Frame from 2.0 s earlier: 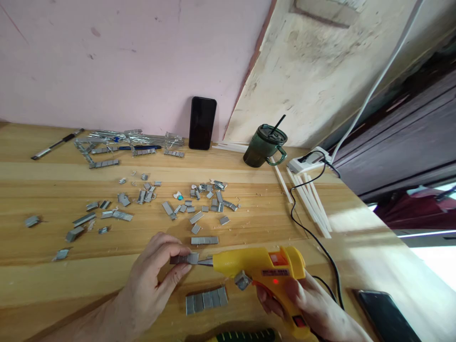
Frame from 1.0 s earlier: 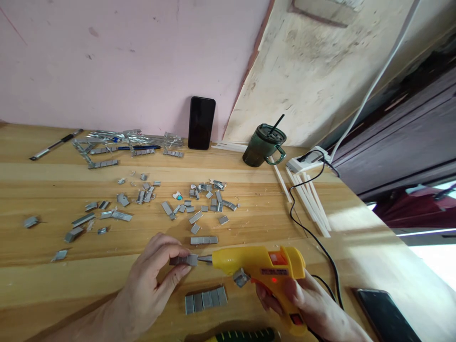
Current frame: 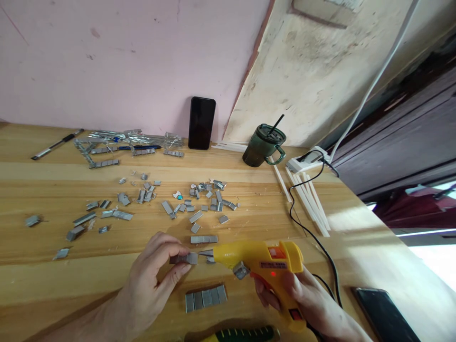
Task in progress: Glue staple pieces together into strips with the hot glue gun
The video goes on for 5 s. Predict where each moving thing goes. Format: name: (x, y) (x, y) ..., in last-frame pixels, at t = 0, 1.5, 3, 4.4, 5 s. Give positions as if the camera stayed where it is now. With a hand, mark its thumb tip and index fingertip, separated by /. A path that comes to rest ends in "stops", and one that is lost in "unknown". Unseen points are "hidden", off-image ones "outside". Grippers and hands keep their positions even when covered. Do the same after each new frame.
yellow hot glue gun: (266, 263) (266, 266) (269, 276) stops
right hand: (288, 275)/(256, 288) (288, 280)/(257, 294) (293, 303)/(267, 309) (289, 292)/(267, 311) (285, 294)/(269, 306)

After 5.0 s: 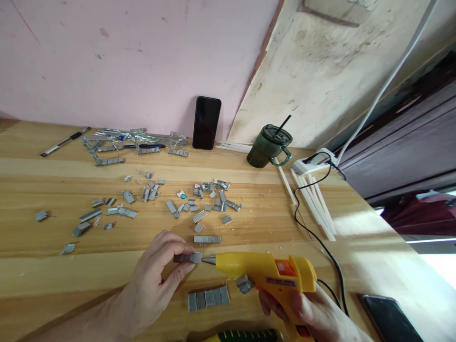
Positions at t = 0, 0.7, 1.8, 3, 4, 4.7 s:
yellow hot glue gun: (274, 276) (275, 275) (274, 272) (275, 280) (274, 272) (268, 239)
right hand: (291, 298)/(273, 309) (289, 294)/(270, 307) (286, 290)/(271, 303) (292, 303)/(275, 313) (287, 291)/(267, 305) (275, 252)/(275, 241)

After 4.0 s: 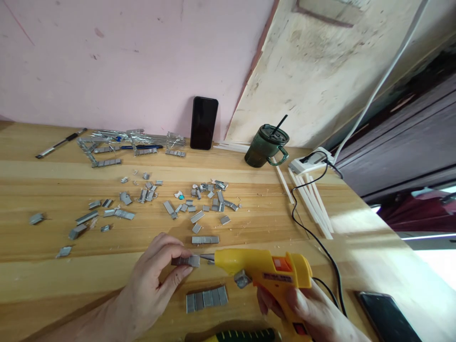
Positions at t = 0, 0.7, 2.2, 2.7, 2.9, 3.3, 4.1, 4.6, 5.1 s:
yellow hot glue gun: (271, 272) (266, 239) stops
right hand: (283, 290)/(264, 305) (273, 251)/(273, 240) (215, 261)/(211, 262) (214, 261)/(210, 263) (214, 262)/(210, 264) stops

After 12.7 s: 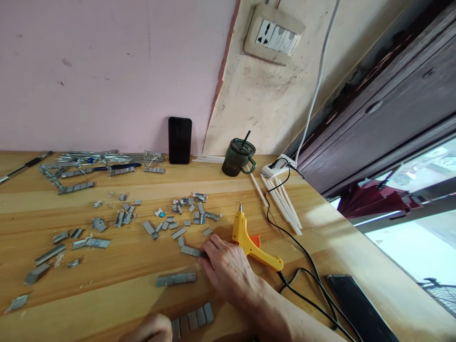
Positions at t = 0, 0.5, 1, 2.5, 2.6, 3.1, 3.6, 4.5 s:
right hand: (204, 257)/(203, 256) (206, 258)/(205, 256) (205, 257)/(206, 255) (211, 249)/(204, 256) (217, 244)/(213, 255) (218, 240)/(221, 256) (204, 257)/(202, 252) (202, 257)/(198, 256)

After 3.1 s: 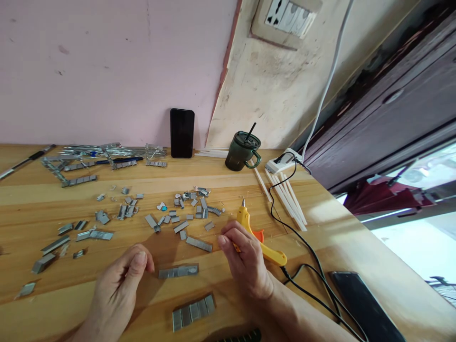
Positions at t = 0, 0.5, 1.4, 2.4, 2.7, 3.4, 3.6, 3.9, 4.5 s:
silver staple strip: (199, 244) (198, 243) (197, 248) (211, 244) (211, 252) (197, 246) stops
left hand: (148, 251)/(147, 276) (145, 252)/(152, 259) (149, 255)/(155, 259) (153, 254)/(156, 258) (152, 255)/(157, 257) (156, 255)/(160, 256) (156, 255)/(164, 251) stops
right hand: (221, 234)/(223, 251) (206, 251)/(204, 246) (204, 251)/(200, 250) (221, 244)/(212, 258) (222, 251)/(213, 265) (205, 250)/(202, 250) (206, 250)/(203, 251) stops

